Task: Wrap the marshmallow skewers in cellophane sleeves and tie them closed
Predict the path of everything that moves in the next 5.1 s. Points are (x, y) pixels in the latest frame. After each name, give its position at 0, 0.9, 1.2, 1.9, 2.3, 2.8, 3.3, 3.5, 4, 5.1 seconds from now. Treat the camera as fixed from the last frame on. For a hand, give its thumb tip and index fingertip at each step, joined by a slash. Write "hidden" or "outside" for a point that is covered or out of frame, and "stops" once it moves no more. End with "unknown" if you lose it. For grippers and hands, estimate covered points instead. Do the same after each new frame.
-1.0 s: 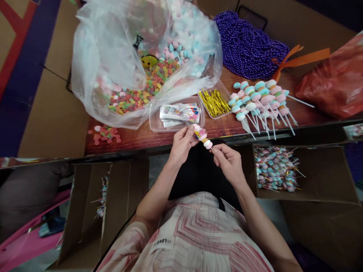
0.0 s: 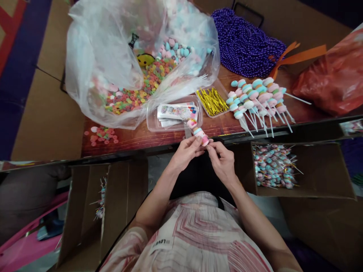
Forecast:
pastel marshmallow skewer: (200, 134) (189, 133) (181, 133) (170, 120) (164, 120) (168, 119) (177, 122) (172, 121) (174, 126) (205, 130)
printed cellophane sleeve: (195, 128) (186, 131) (178, 131) (170, 115) (163, 115) (169, 113) (178, 117) (172, 115) (174, 122) (207, 126)
gold twist tie: hidden hidden hidden hidden hidden (201, 101) (178, 133) (175, 136) (173, 140) (203, 144)
left hand: (203, 136)/(207, 138) (197, 137)/(198, 136) (190, 138)/(194, 137) (172, 130)/(179, 127) (167, 128)/(167, 132) (169, 126)/(167, 127) (175, 133)/(175, 134) (170, 131)/(171, 134) (171, 133)/(170, 140) (208, 144)/(202, 145)
right hand: (208, 146)/(206, 150) (201, 154)/(202, 162) (194, 149)/(196, 159) (212, 97)/(210, 100) (216, 94)/(214, 93) (199, 102)/(200, 100) (176, 133)/(181, 138) (176, 136)/(179, 139) (175, 137)/(179, 141) (205, 147)/(199, 148)

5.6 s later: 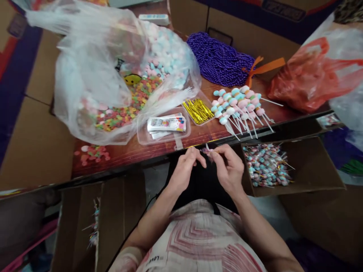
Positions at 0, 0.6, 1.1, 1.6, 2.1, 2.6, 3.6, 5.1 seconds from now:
pastel marshmallow skewer: (210, 154) (252, 150) hidden hidden hidden hidden hidden hidden
printed cellophane sleeve: (211, 156) (254, 146) hidden hidden hidden hidden hidden hidden
gold twist tie: (206, 151) (246, 161) hidden hidden hidden hidden hidden hidden
printed cellophane sleeve: hidden hidden (173, 119) (168, 137) (170, 146) (174, 151) (175, 140) (159, 141)
left hand: (195, 149)/(204, 163) (206, 140)/(205, 141) (172, 119)/(173, 124) (166, 143)/(172, 142) (177, 144)/(177, 145) (176, 144)/(179, 150) (166, 134)/(165, 139) (154, 134)/(157, 137)
right hand: (213, 154)/(210, 158) (240, 166)/(240, 166) (217, 153)/(218, 152) (179, 136)/(180, 138) (182, 150)/(185, 150) (190, 145)/(195, 157) (239, 114)/(237, 117) (212, 148)/(210, 151)

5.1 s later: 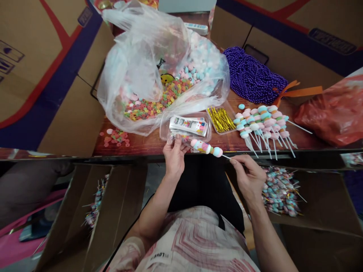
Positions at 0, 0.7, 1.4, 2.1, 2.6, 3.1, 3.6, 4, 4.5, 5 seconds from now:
pastel marshmallow skewer: (208, 149) (200, 150) (191, 149) (193, 151) (195, 155) (196, 156) (189, 152) (190, 150) (189, 150) (187, 150)
left hand: (181, 134)/(180, 137) (186, 136)/(188, 139) (187, 138)/(192, 142) (184, 138)/(191, 143) (182, 137)/(192, 147) (184, 137)/(192, 146) (183, 139)/(191, 145) (187, 144)/(194, 148) (186, 141)/(192, 148) (183, 139)/(189, 144)
right hand: (232, 159)/(230, 162) (220, 163)/(218, 167) (205, 165)/(203, 171) (209, 164)/(207, 171) (213, 168)/(211, 172) (213, 170)/(209, 171) (206, 169)/(201, 167) (204, 165)/(199, 165) (205, 166)/(200, 166) (202, 166)/(196, 164)

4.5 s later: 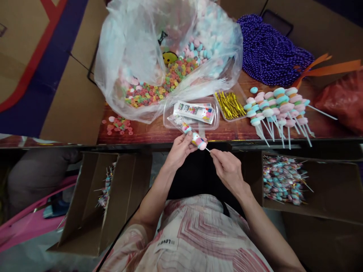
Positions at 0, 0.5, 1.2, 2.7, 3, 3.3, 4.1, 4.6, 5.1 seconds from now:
printed cellophane sleeve: (188, 131) (186, 131) (185, 130) (189, 132) (181, 133) (181, 132) (185, 131) stops
pastel marshmallow skewer: (196, 138) (193, 138) (190, 137) (193, 137) (187, 139) (188, 140) (189, 138) stops
left hand: (192, 129)/(199, 136) (190, 127)/(195, 133) (187, 128)/(194, 132) (189, 135)/(193, 136) (185, 130)/(189, 131) (182, 130)/(189, 131) (184, 132)/(195, 135) (194, 136)/(196, 138) (198, 138)/(198, 138)
right hand: (213, 155)/(208, 156) (209, 155)/(203, 153) (201, 157)/(198, 158) (202, 153)/(199, 156) (198, 157)/(194, 156) (201, 160)/(196, 154) (200, 159)/(193, 146) (202, 159)/(196, 145) (203, 159)/(197, 145)

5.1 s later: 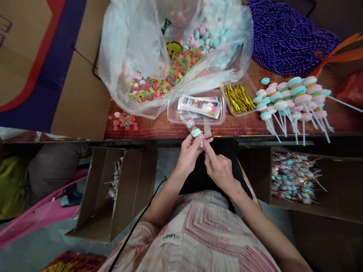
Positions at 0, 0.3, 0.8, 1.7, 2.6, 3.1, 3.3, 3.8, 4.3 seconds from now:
printed cellophane sleeve: (192, 127) (199, 126) (201, 125) (204, 124) (197, 124) (203, 127) (200, 125) stops
pastel marshmallow skewer: (196, 133) (202, 131) (203, 130) (205, 129) (200, 128) (206, 131) (202, 129) (201, 128) (201, 126)
left hand: (204, 133)/(204, 133) (206, 137)/(198, 134) (201, 138)/(203, 138) (201, 137)/(204, 136) (201, 139)/(200, 141) (205, 145)/(205, 147) (200, 139)/(200, 142) (202, 134)/(199, 136) (199, 137)/(203, 135)
right hand: (208, 155)/(202, 140) (212, 153)/(210, 137) (210, 152)/(208, 139) (210, 150)/(207, 136) (212, 151)/(203, 140) (211, 149)/(212, 138) (212, 148)/(211, 137) (209, 148)/(207, 143) (208, 146)/(207, 144)

